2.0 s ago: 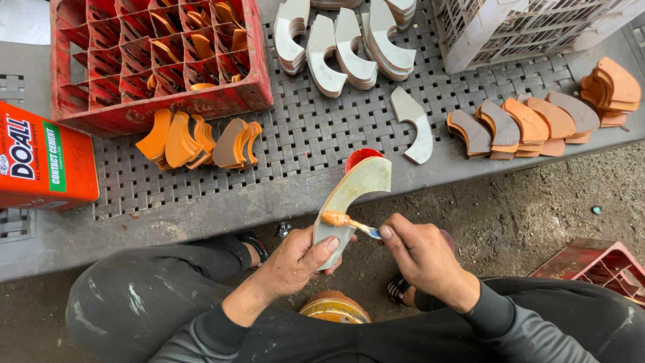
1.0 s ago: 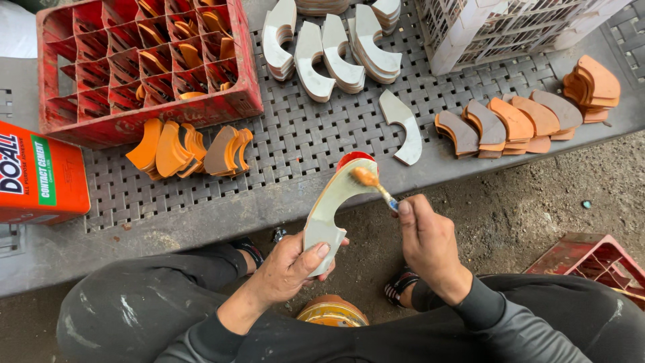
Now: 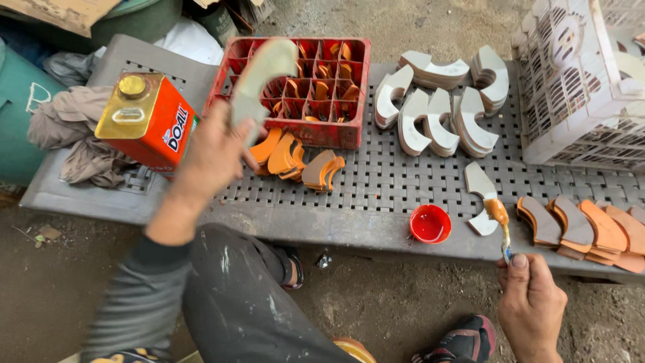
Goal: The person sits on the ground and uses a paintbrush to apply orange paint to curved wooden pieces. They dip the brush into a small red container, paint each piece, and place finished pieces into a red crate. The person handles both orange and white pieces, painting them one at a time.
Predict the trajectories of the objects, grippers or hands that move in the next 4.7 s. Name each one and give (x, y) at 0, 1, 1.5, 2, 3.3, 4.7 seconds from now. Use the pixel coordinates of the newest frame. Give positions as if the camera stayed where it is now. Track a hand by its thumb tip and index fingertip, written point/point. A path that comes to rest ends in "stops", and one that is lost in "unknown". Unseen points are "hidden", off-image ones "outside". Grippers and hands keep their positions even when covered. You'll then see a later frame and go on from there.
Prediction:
glue-coated toothbrush: (505, 234) (477, 217) (478, 220) (478, 223) (482, 228) (483, 219)
curved grey hook-shaped piece: (250, 83) (216, 5) (219, 8) (231, 20) (228, 40) (232, 44)
left hand: (251, 122)/(246, 118) (204, 9)/(199, 2) (227, 32)/(219, 29) (233, 48)/(225, 45) (214, 20)/(209, 5) (225, 24)/(209, 16)
right hand: (518, 258)/(509, 265) (495, 231)/(487, 242) unknown

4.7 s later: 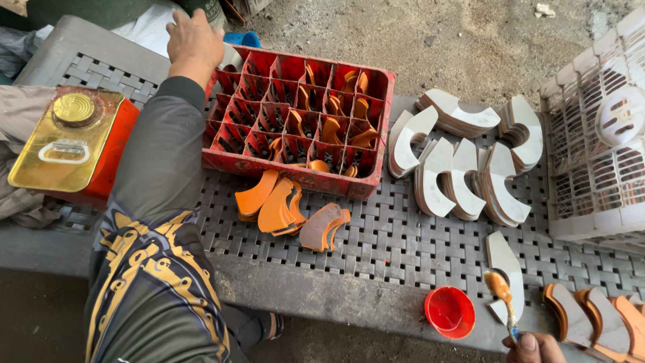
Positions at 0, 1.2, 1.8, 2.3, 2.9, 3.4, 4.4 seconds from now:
glue-coated toothbrush: (508, 309) outside outside (487, 329) (480, 330) (488, 339) (481, 336)
curved grey hook-shaped piece: (230, 57) (244, 72) (244, 72) (244, 72) hidden hidden hidden
curved grey hook-shaped piece: (404, 138) (410, 121) (426, 149) (344, 246) (369, 281) (379, 290) (382, 286)
left hand: (223, 30)/(201, 17) (458, 163)/(439, 150) (458, 151)/(448, 136) (352, 249)/(360, 240) (362, 300)/(369, 284) (373, 309)/(379, 297) (372, 305)/(381, 293)
right hand: (528, 335)/(515, 346) outside outside (504, 351)/(512, 358) (493, 345)/(514, 354) (534, 353)/(525, 360) (514, 355)/outside

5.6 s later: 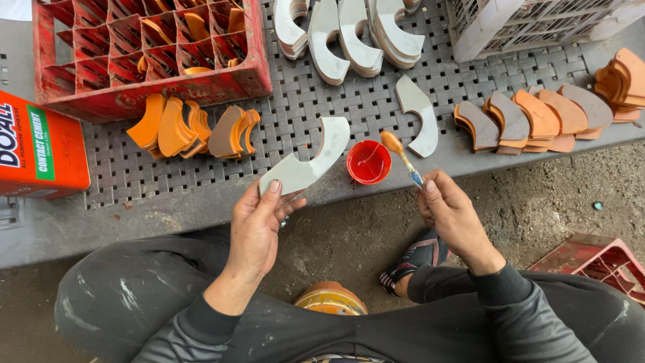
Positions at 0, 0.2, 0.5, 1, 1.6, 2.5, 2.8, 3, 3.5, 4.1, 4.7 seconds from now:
glue-coated toothbrush: (407, 163) (414, 158) (409, 159) (410, 170) (403, 170) (393, 167) (437, 138) (418, 153) (450, 74) (368, 179) (381, 168)
curved grey hook-shaped piece: (310, 171) (276, 152) (260, 175) (278, 161) (298, 165) (314, 174) (318, 178) (316, 179) (309, 171) (308, 174) (321, 178)
left hand: (273, 183)/(288, 170) (251, 177)/(257, 161) (235, 178)/(228, 170) (246, 171)/(250, 164) (259, 177)/(271, 166) (277, 187)/(290, 175) (279, 192)/(295, 178) (277, 191)/(292, 179) (272, 186)/(288, 175) (269, 189)/(285, 178) (278, 195)/(295, 182)
right hand: (428, 181)/(418, 194) (432, 180)/(421, 194) (429, 180)/(420, 195) (429, 185)/(417, 197) (424, 184)/(406, 195) (423, 186)/(404, 194) (447, 172)/(436, 170) (431, 183)/(422, 179) (494, 109)/(465, 131) (386, 198)/(390, 194) (392, 189)/(400, 186)

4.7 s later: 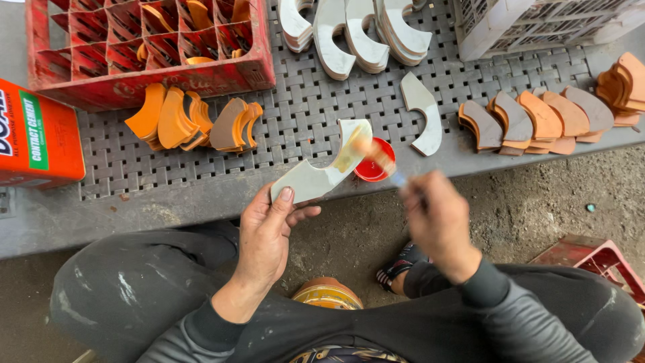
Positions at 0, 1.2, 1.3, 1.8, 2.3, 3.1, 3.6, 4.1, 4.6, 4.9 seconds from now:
glue-coated toothbrush: (389, 168) (400, 168) (371, 194) (383, 179) (394, 163) (409, 155) (410, 159) (409, 161) (389, 173) (365, 207)
curved grey hook-shaped piece: (329, 176) (333, 178) (332, 178) (333, 179) (337, 184) (340, 185) (339, 184) (334, 182) (334, 181) (330, 178)
right hand: (400, 189)/(408, 186) (407, 190)/(416, 185) (392, 208)/(399, 202) (392, 202)/(398, 197) (409, 183)/(415, 176) (415, 179)/(423, 175) (421, 178)/(430, 173) (418, 181)/(427, 178) (404, 195)/(409, 189) (386, 219)/(383, 223)

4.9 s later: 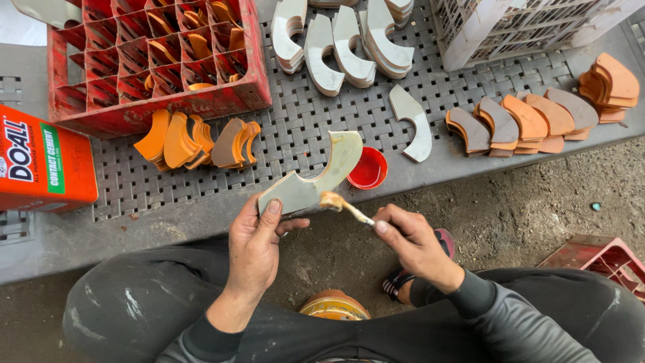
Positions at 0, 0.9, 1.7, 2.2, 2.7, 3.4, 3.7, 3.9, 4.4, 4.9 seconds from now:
glue-coated toothbrush: (357, 213) (381, 176) (368, 186) (364, 195) (370, 189) (389, 167) (346, 204) (342, 220) (351, 198) (396, 164)
right hand: (378, 223)/(376, 227) (400, 195)/(401, 191) (398, 202)/(388, 208) (393, 203)/(381, 217) (390, 203)/(391, 208) (401, 187)/(401, 190) (366, 222)/(369, 222) (362, 234)/(364, 239) (367, 214)/(372, 212) (407, 184)/(413, 186)

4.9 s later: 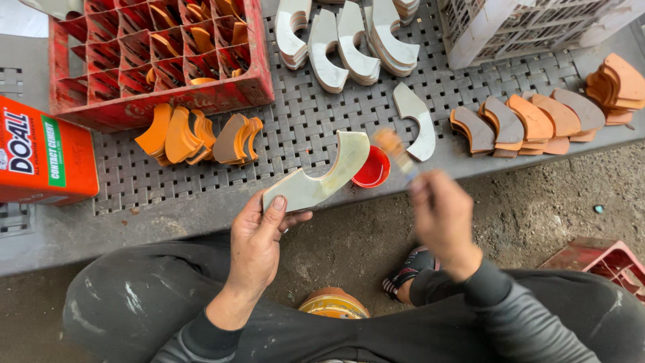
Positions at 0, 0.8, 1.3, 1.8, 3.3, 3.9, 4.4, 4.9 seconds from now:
glue-coated toothbrush: (403, 161) (461, 136) (398, 169) (363, 186) (360, 194) (382, 170) (388, 165) (384, 169)
curved grey hook-shaped piece: (324, 186) (312, 157) (321, 158) (332, 171) (330, 174) (326, 166) (328, 166) (325, 159)
left hand: (278, 200)/(294, 188) (293, 213)/(295, 186) (298, 211)/(280, 169) (314, 216)/(314, 187) (311, 215)/(311, 185) (307, 213)/(306, 183) stops
right hand: (414, 181)/(419, 184) (463, 161)/(462, 166) (411, 191)/(412, 190) (377, 202)/(382, 201) (378, 207)/(383, 205) (392, 191)/(397, 190) (395, 186)/(397, 190) (391, 190)/(395, 194)

